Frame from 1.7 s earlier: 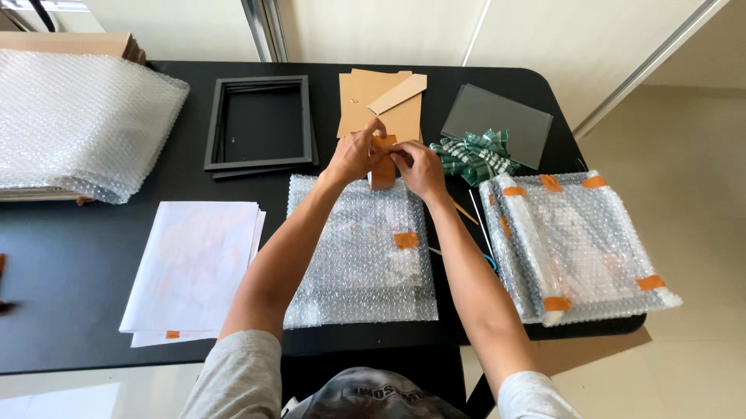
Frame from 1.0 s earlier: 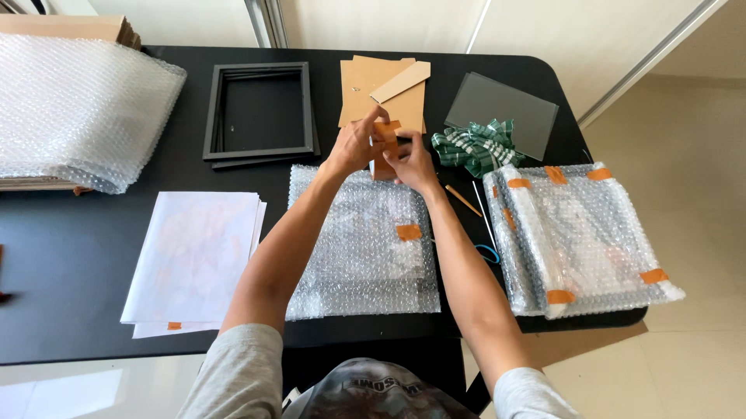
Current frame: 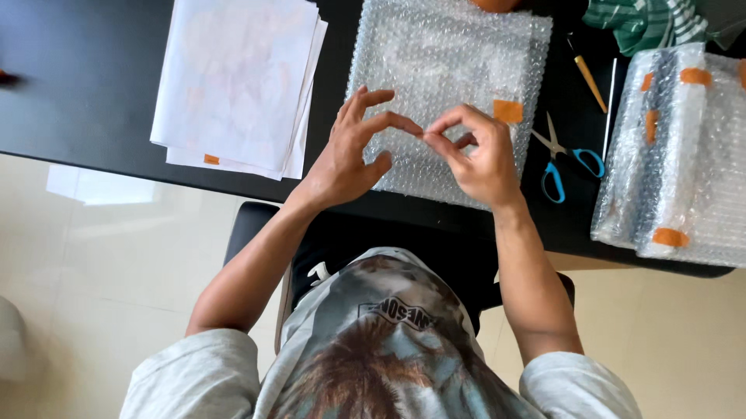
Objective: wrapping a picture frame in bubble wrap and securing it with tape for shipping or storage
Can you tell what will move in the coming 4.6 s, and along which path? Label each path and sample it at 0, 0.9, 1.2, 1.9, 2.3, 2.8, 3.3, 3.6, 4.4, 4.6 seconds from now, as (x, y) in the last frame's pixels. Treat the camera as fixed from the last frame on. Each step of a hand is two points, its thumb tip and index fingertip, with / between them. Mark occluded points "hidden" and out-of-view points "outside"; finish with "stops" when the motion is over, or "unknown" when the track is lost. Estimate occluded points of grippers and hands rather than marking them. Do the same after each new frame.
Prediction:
piece of orange tape: (423, 134) (411, 148) (387, 146) (380, 169) (390, 123) (396, 122) (389, 118) (394, 128) (386, 148) (377, 158)
left hand: (381, 160)/(414, 132) (346, 157)/(354, 156) (354, 155)/(356, 149) (354, 163)/(359, 159) (362, 171)/(361, 156) (368, 172)/(358, 165) (370, 163)/(363, 154) (369, 153)/(363, 152) (367, 148)/(358, 148) (366, 148)/(358, 149)
right hand: (421, 137)/(427, 132) (382, 195)/(404, 163) (384, 171)/(375, 160) (374, 179)/(367, 170) (381, 166)/(384, 139) (381, 172)/(392, 137) (382, 169)/(388, 134) (379, 169)/(384, 142) (391, 147)/(398, 139) (371, 161)/(374, 149)

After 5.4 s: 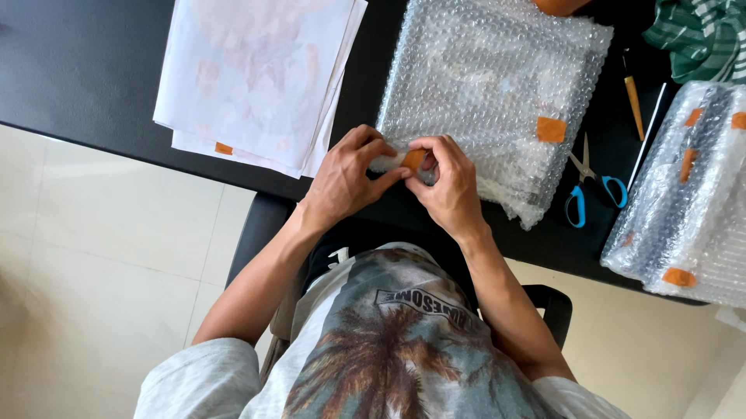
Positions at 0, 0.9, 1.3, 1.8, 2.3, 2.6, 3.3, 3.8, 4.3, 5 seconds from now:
bubble-wrapped picture frame: (490, 102) (492, 101) (497, 106) (500, 99) (497, 100) (497, 106) (518, 134) stops
roll of orange packing tape: (562, 5) (562, 5) (562, 5) (562, 5) (562, 5) (562, 5) (618, 38) (644, 72) (647, 78) (618, 65)
left hand: (407, 168)/(394, 156) (401, 159)/(393, 155) (405, 179)/(409, 156) (477, 210)/(492, 186) (494, 213)/(491, 204) (504, 211)/(508, 195) outside (659, 10)/(654, 0) (648, 44)/(656, 32) (617, 27)/(595, 23)
right hand: (406, 171)/(412, 148) (407, 172)/(412, 142) (433, 198)/(461, 167) (521, 217)/(527, 188) (509, 213)/(515, 206) (569, 134)/(575, 121) (614, 45)/(621, 32) (616, 85)/(622, 69) (620, 92)/(626, 79) (593, 68)/(608, 62)

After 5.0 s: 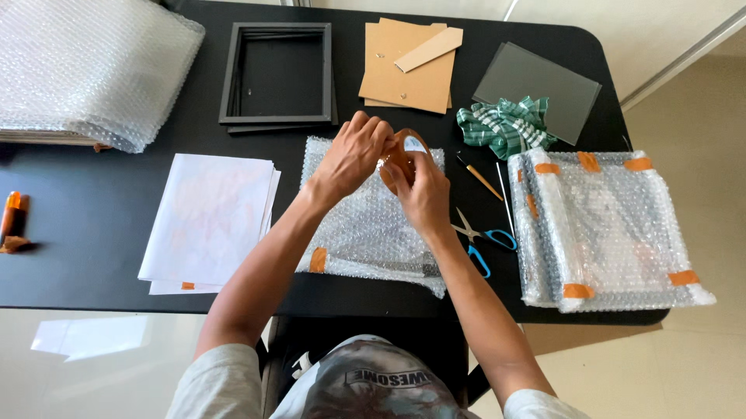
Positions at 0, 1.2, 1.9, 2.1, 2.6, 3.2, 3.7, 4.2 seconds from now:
roll of orange packing tape: (403, 161) (393, 186) (393, 196) stops
blue-handled scissors: (478, 240) (477, 242) (446, 202) (435, 198) (431, 195) stops
left hand: (394, 144)/(384, 146) (400, 165)/(399, 164) (406, 170)/(409, 171) (409, 174)/(412, 173) (409, 172)/(412, 170) (410, 169)/(413, 168) stops
right hand: (384, 166)/(400, 161) (483, 260)/(493, 243) (448, 230)/(448, 190) (436, 223)/(435, 184) (433, 217)/(429, 182) (438, 204)/(432, 182) (431, 206)/(429, 180) (430, 210)/(434, 179)

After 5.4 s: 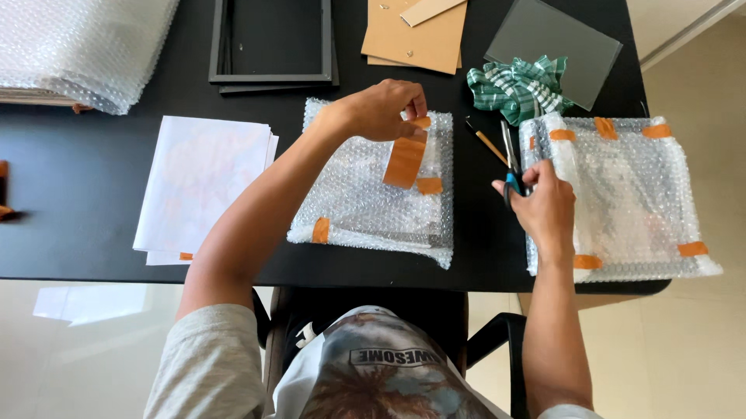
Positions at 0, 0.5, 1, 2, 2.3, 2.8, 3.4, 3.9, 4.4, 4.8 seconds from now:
roll of orange packing tape: (404, 161) (409, 156) (408, 154) (410, 154) (410, 154) (409, 155) (463, 108) (480, 123) stops
blue-handled scissors: (512, 170) (509, 202) stops
piece of orange tape: (418, 123) (418, 127) (413, 129) (418, 130) (419, 131) (420, 133) (385, 104) (412, 149) (503, 158) (474, 215)
left hand: (417, 134)/(419, 118) (402, 148)/(420, 117) (401, 149)/(421, 113) (412, 146)/(426, 115) (412, 146)/(427, 116) (412, 147)/(428, 120) (380, 127)/(377, 92) (412, 164)/(417, 126) (430, 253)/(433, 228) (431, 252)/(424, 246)
right hand: (495, 187)/(529, 181) (440, 163)/(444, 150) (423, 145)/(427, 144) (422, 148)/(427, 140) (423, 149)/(428, 146) (424, 149)/(427, 146) (447, 135)/(456, 123) (408, 150)/(421, 140) (464, 212)/(506, 171) (452, 249)/(470, 225)

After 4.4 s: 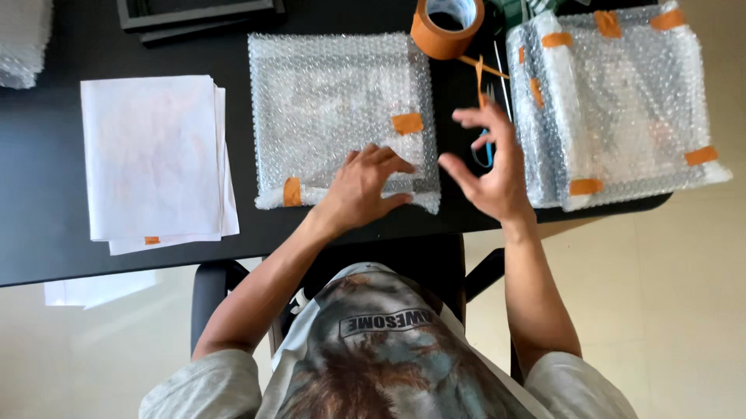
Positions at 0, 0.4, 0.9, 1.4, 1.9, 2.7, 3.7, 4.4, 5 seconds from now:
bubble-wrapped picture frame: (343, 121) (343, 114) (343, 117) (343, 117) (340, 117) (341, 118) (341, 117) (334, 130) (324, 133)
piece of orange tape: (480, 79) (457, 151) (450, 119) (460, 107) (434, 170) (429, 164) (414, 181) stops
left hand: (410, 202)/(411, 173) (413, 199)/(406, 194) (409, 181)/(408, 171) (411, 180)/(410, 183) (418, 186)/(409, 179) (420, 185)/(409, 180) (415, 188)/(412, 174) (258, 132)/(248, 145) (251, 155)/(239, 152)
right hand: (441, 152)/(486, 96) (435, 194)/(451, 165) (433, 176)/(451, 132) (433, 168)/(458, 129) (435, 181)/(436, 169) (426, 184)/(428, 163) (439, 142)/(453, 127) (416, 160)/(429, 153) (423, 90)/(425, 68)

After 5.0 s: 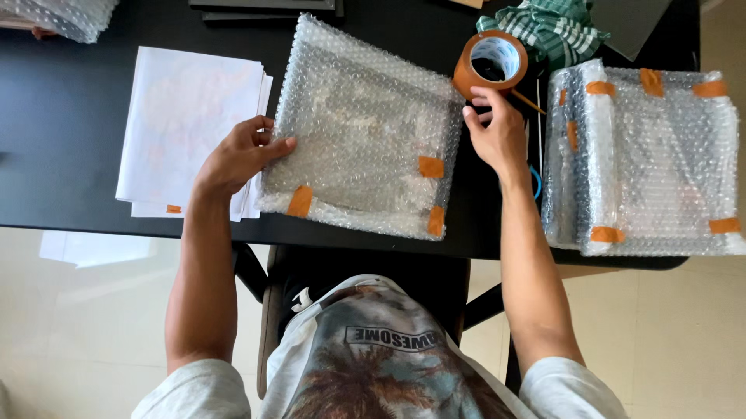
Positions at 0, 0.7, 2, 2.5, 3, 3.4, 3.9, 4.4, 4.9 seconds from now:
roll of orange packing tape: (491, 66) (491, 66) (491, 66) (494, 53) (484, 68) (425, 106) (483, 108) (498, 111) (494, 109)
piece of orange tape: (301, 201) (260, 85) (407, 55) stops
piece of orange tape: (436, 220) (311, 233) (276, 80) stops
left hand: (291, 141)/(279, 137) (332, 52)/(333, 22) (359, 227)/(355, 191) (359, 217)/(350, 204) (368, 210)/(367, 199) (378, 192)/(374, 195) (475, 132)/(491, 106) (510, 99)/(497, 95) (500, 97)/(492, 97)
right hand: (466, 110)/(473, 90) (432, 166)/(427, 142) (406, 207)/(398, 198) (479, 88)/(485, 69) (472, 104)/(488, 87) (427, 140)/(434, 125) (469, 143)/(477, 134) (479, 143)/(492, 132) (479, 134)/(487, 124)

